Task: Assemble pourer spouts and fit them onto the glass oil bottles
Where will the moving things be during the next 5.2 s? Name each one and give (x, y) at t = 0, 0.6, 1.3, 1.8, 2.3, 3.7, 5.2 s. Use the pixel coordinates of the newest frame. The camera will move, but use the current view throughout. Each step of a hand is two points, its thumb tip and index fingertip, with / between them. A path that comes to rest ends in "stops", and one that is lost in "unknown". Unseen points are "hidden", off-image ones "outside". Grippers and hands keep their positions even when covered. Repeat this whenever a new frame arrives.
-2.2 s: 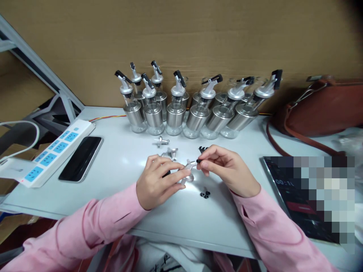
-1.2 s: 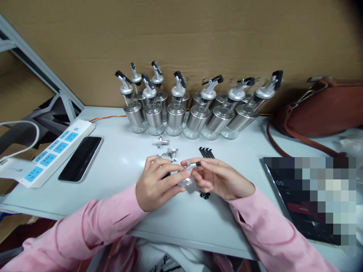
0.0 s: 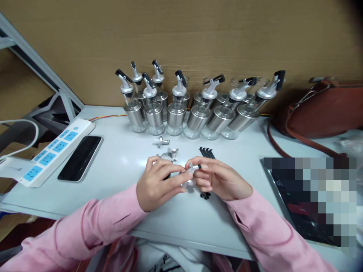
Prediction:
silver pourer spout: (191, 178) (195, 167) (205, 164) (207, 168) (206, 166) (191, 166) (184, 166)
small black spout tip: (199, 166) (203, 156) (201, 150) (207, 154) (202, 149) hidden hidden
black ribbed rubber stopper: hidden (171, 186) (178, 186) (184, 171) (187, 175) (185, 173) (181, 173)
left hand: (186, 186)/(189, 176) (182, 192)/(183, 166) (176, 187)/(182, 184) (179, 175)/(180, 171) (178, 177)/(182, 176) (180, 177)/(180, 173) (182, 179)/(184, 165)
right hand: (199, 166)/(188, 166) (195, 161)/(191, 162) (202, 154)/(199, 162) (205, 157)/(196, 164) (206, 155)/(200, 165) (195, 161)/(195, 163) (189, 180)/(184, 168)

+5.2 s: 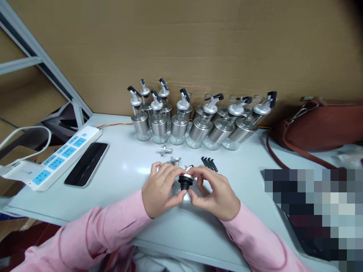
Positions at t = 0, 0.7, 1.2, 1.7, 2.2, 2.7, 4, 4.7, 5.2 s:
silver pourer spout: (188, 175) (189, 176) (187, 175) (184, 178) (182, 180) (181, 185) (190, 175) (189, 195) (184, 193)
small black spout tip: hidden hidden hidden hidden hidden hidden (190, 162) (185, 179) (190, 177)
black ribbed rubber stopper: (185, 181) (187, 182) (186, 181) (185, 185) (183, 186) (183, 192) (187, 183) (185, 203) (180, 197)
black spout lever: (214, 164) (214, 164) (214, 164) (214, 164) (214, 164) (214, 164) (214, 164) (216, 166) (202, 172)
left hand: (185, 187)/(187, 173) (187, 188)/(189, 175) (180, 186)/(191, 170) (182, 192)/(181, 182) (181, 193)/(178, 185) (180, 199)/(173, 195) (186, 189)/(188, 173) (183, 202)/(190, 196) (178, 202)/(187, 194)
right hand: (192, 189)/(188, 176) (193, 187)/(190, 177) (192, 187)/(188, 173) (193, 191)/(189, 181) (192, 193)/(183, 181) (192, 199)/(184, 188) (191, 187)/(195, 183) (216, 160)/(214, 161) (202, 167)/(203, 165)

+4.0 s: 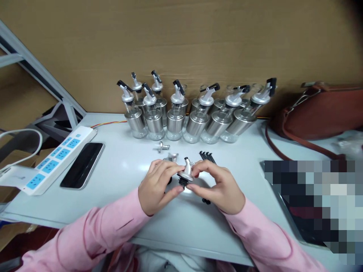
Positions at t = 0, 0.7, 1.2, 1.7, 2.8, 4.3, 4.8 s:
silver pourer spout: (187, 172) (186, 193) (182, 191) (182, 190) (183, 193) (179, 198) (178, 193)
small black spout tip: (186, 159) (182, 177) (187, 175) (190, 179) hidden hidden hidden
black ribbed rubber stopper: (184, 181) (183, 201) (177, 195) (176, 193) (176, 196) (171, 200) (170, 195)
black spout lever: (212, 157) (214, 161) (199, 169) (194, 181) (192, 185) (191, 192) (188, 187)
left hand: (183, 187)/(185, 171) (181, 200)/(187, 194) (175, 200)/(184, 192) (173, 198)/(184, 191) (177, 197)/(184, 191) (178, 203)/(179, 196) (174, 197)/(179, 192)
right hand: (188, 185)/(192, 180) (214, 155)/(212, 156) (199, 163)/(200, 162) (191, 175)/(194, 174) (189, 179)/(190, 177) (191, 200)/(197, 174) (186, 196)/(201, 174)

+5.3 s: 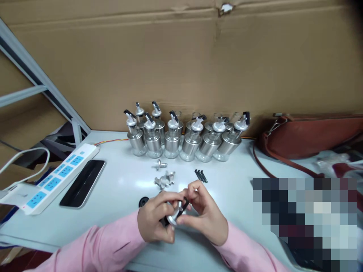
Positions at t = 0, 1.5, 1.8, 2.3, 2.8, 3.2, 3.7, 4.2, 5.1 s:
silver pourer spout: (174, 218) (216, 196) (216, 193) (218, 190) (206, 199) (196, 195) (197, 185) (204, 169) (191, 167)
black ribbed rubber stopper: (166, 221) hidden hidden hidden hidden hidden hidden (200, 175) (189, 175)
black spout lever: (183, 209) (206, 180) (207, 179) hidden hidden hidden (201, 179) (211, 163) (197, 158)
glass oil bottle with steel sleeve: hidden hidden (177, 126) (185, 99) (188, 211) (180, 208) (180, 208) (184, 216) (184, 223)
left hand: (174, 223)/(174, 220) (184, 110)/(181, 108) (183, 110)/(180, 108) (200, 16)/(179, 30) (204, 200)/(193, 165) (181, 231)/(186, 196) (178, 242)/(182, 195) (181, 246)/(180, 197) (187, 255)/(184, 206)
right hand: (175, 221)/(191, 199) (208, 176)/(206, 171) (212, 173)/(207, 168) (214, 174)/(209, 170) (183, 209)/(183, 184) (177, 200)/(176, 187) (199, 186)/(196, 174) (208, 164)/(211, 160) (199, 169)/(201, 159)

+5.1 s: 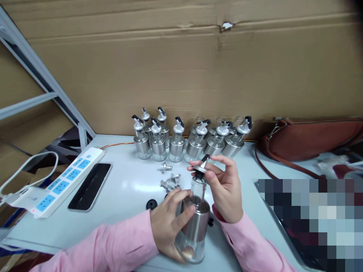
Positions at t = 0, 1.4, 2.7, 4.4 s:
silver pourer spout: (200, 168) (196, 170) (168, 128) (183, 114)
black ribbed rubber stopper: (199, 175) (195, 177) (171, 137) hidden
black spout lever: (205, 159) (199, 159) (162, 116) (184, 109)
glass oil bottle with steel sleeve: (194, 223) (193, 219) (183, 163) (184, 135)
left hand: (198, 256)/(195, 206) (193, 250)/(192, 202) (193, 175)/(180, 145) (161, 158)/(135, 136)
right hand: (209, 170)/(209, 160) (196, 187)/(197, 171) (245, 165)/(218, 158) (218, 158)/(235, 145)

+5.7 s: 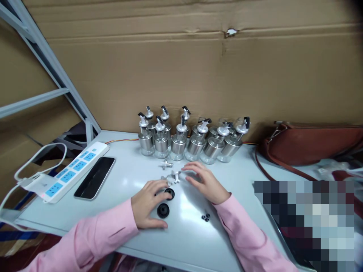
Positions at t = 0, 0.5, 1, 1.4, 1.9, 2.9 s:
silver pourer spout: (176, 176) (176, 176) (177, 175) (178, 176) (183, 173) (186, 190)
black ribbed rubber stopper: (170, 193) (175, 196) (178, 198) (180, 200) (180, 196) hidden
black ribbed rubber stopper: (163, 210) (165, 206) (170, 203) stops
left hand: (168, 227)/(172, 195) (177, 213)/(182, 191) (178, 210)/(182, 195) (179, 203)/(186, 202) (182, 203)/(189, 191) (183, 202)/(184, 190)
right hand: (186, 176)/(181, 171) (184, 179)/(177, 177) (184, 183)/(176, 180) (184, 182)/(177, 183) (189, 177)/(183, 178) (183, 189)/(185, 186)

